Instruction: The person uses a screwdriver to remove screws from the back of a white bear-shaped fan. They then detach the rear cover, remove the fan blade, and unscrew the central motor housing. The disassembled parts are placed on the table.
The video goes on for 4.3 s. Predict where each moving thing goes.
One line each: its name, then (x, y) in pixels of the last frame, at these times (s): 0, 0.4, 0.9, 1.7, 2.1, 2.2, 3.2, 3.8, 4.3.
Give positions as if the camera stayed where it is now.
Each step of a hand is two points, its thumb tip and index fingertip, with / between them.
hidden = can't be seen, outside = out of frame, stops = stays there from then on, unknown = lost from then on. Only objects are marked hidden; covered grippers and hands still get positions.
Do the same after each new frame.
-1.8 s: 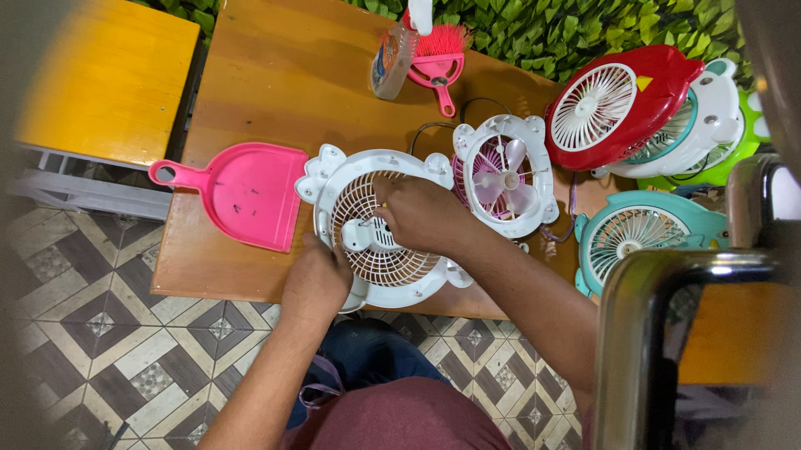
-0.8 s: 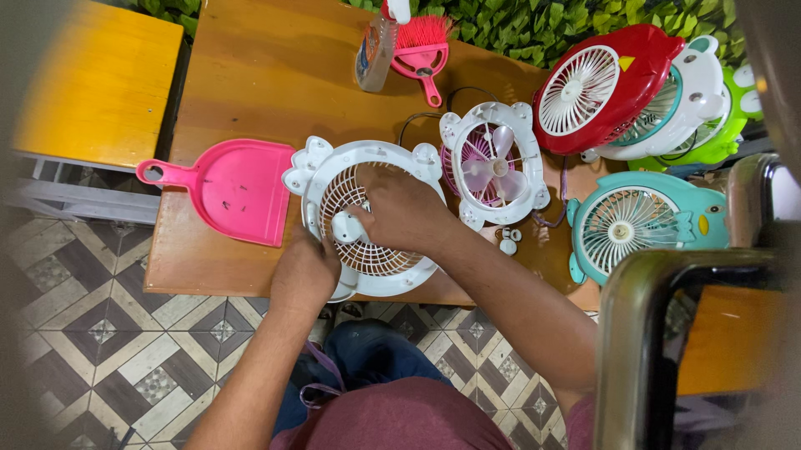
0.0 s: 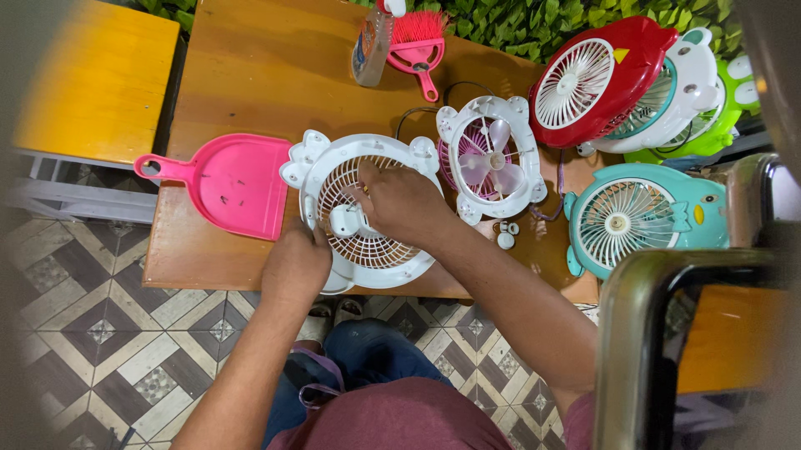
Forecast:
small yellow-handled screwdriver: (357, 196) (356, 201) (356, 208) (368, 203) (375, 201) (375, 211) (362, 230) stops
left hand: (320, 223)/(308, 234) (271, 251)/(272, 257) (311, 240)/(296, 251) (325, 250)/(321, 242) (317, 238)/(296, 216) (320, 235)/(296, 211) (322, 252)/(312, 255) (323, 229)/(302, 241) (320, 226)/(307, 241)
right hand: (353, 197)/(372, 188) (353, 197)/(368, 188) (361, 192)/(383, 195) (357, 200)/(371, 186) (373, 207)/(378, 198) (372, 215)/(380, 205) (367, 237)/(388, 233) (357, 231)/(377, 225) (367, 236)/(377, 225)

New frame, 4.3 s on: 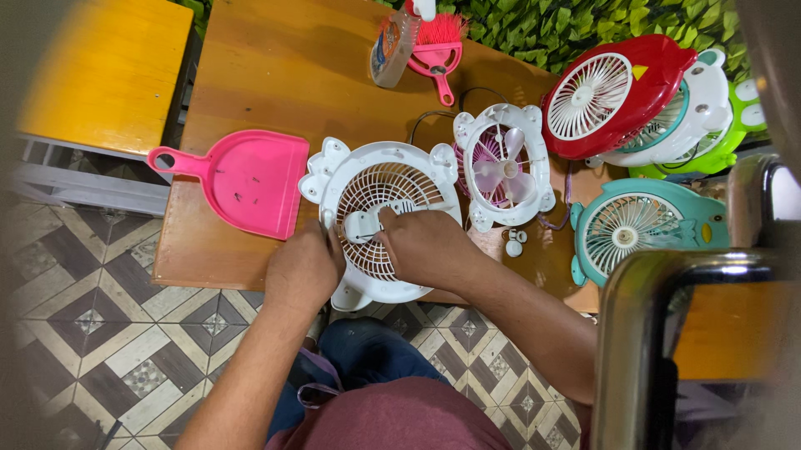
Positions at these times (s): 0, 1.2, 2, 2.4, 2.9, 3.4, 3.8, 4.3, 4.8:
left hand: (336, 228)/(321, 241) (344, 246)/(328, 260) (354, 278)/(337, 296) (351, 279)/(339, 309) (342, 265)/(339, 278) (329, 235)/(322, 251) (329, 221)/(319, 238) (330, 218)/(317, 230) (327, 219)/(317, 229)
right hand: (384, 240)/(394, 230) (374, 241)/(389, 226) (381, 240)/(405, 233) (375, 236)/(401, 220) (372, 238)/(401, 231) (371, 240)/(399, 225) (368, 243)/(391, 223) (370, 244)/(389, 232) (380, 238)/(395, 232)

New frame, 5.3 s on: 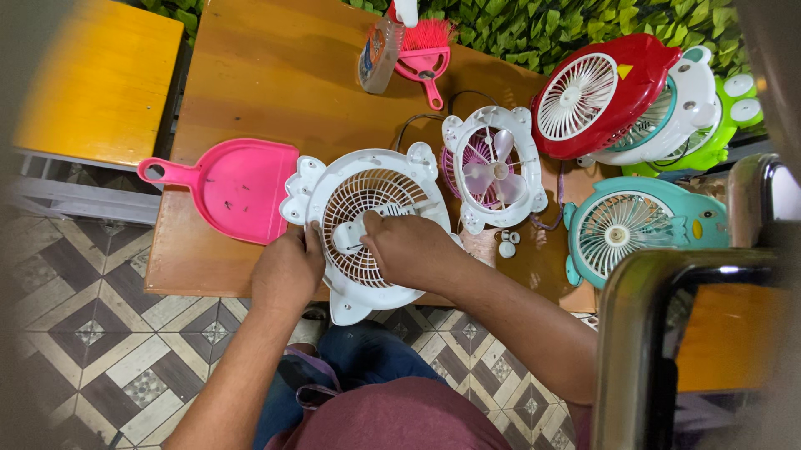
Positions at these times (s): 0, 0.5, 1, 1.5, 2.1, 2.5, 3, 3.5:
left hand: (315, 222)/(311, 237) (319, 231)/(314, 255) (333, 256)/(323, 272) (344, 275)/(336, 292) (345, 278)/(337, 304) (337, 272)/(332, 287) (336, 273)/(330, 292) (327, 260)/(324, 277)

